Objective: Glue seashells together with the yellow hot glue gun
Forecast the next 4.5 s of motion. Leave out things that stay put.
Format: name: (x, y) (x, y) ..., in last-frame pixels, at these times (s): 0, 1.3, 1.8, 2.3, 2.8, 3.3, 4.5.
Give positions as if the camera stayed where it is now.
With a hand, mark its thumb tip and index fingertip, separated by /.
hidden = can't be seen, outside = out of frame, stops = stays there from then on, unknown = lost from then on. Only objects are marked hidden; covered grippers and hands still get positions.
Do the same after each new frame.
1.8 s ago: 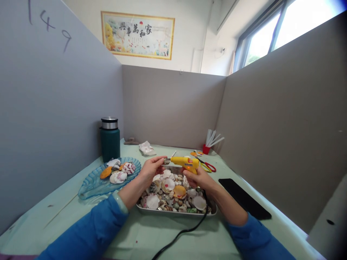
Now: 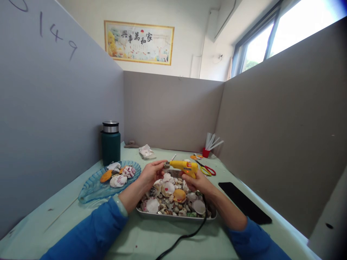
yellow hot glue gun: (187, 167) (183, 191) (183, 191) (183, 191) (181, 190) (191, 165) (187, 170)
right hand: (182, 175)/(181, 177) (205, 180)/(207, 176) (233, 197)/(239, 188) (234, 195)/(239, 188) (189, 198)/(189, 188) (191, 171)/(189, 167) (181, 179)/(178, 180)

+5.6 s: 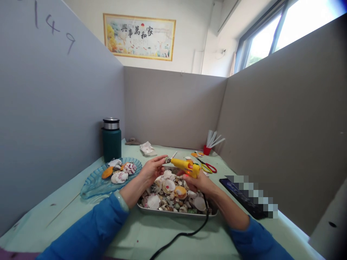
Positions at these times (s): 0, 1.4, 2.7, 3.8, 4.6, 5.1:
yellow hot glue gun: (188, 167) (190, 166) (188, 169) (188, 169) (184, 189) (184, 189)
right hand: (182, 175)/(179, 176) (183, 175)/(180, 175) (182, 177)/(179, 177) (181, 176)/(179, 177) (186, 180)/(189, 173) (176, 164)/(175, 164)

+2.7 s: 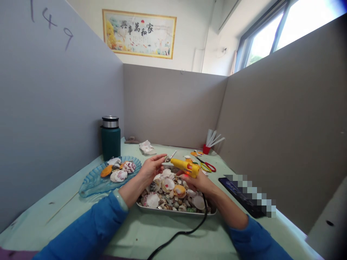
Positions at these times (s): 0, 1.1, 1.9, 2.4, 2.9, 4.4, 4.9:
yellow hot glue gun: (188, 168) (187, 168) (183, 189) stops
left hand: (167, 159)/(167, 155) (167, 160)/(167, 157) (168, 161)/(169, 158) (169, 160)/(171, 160) (172, 164)/(174, 159) (170, 163)/(172, 158) (170, 160)/(174, 159)
right hand: (181, 176)/(178, 176) (181, 175)/(178, 176) (185, 179)/(188, 172) (175, 162)/(174, 163) (176, 164)/(176, 165) (175, 164)/(175, 161) (173, 167)/(170, 159)

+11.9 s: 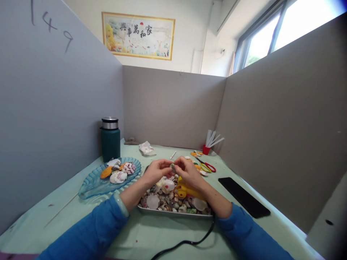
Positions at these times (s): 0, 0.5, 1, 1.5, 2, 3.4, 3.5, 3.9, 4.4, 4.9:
left hand: (176, 170)/(175, 165) (172, 166)/(173, 164) stops

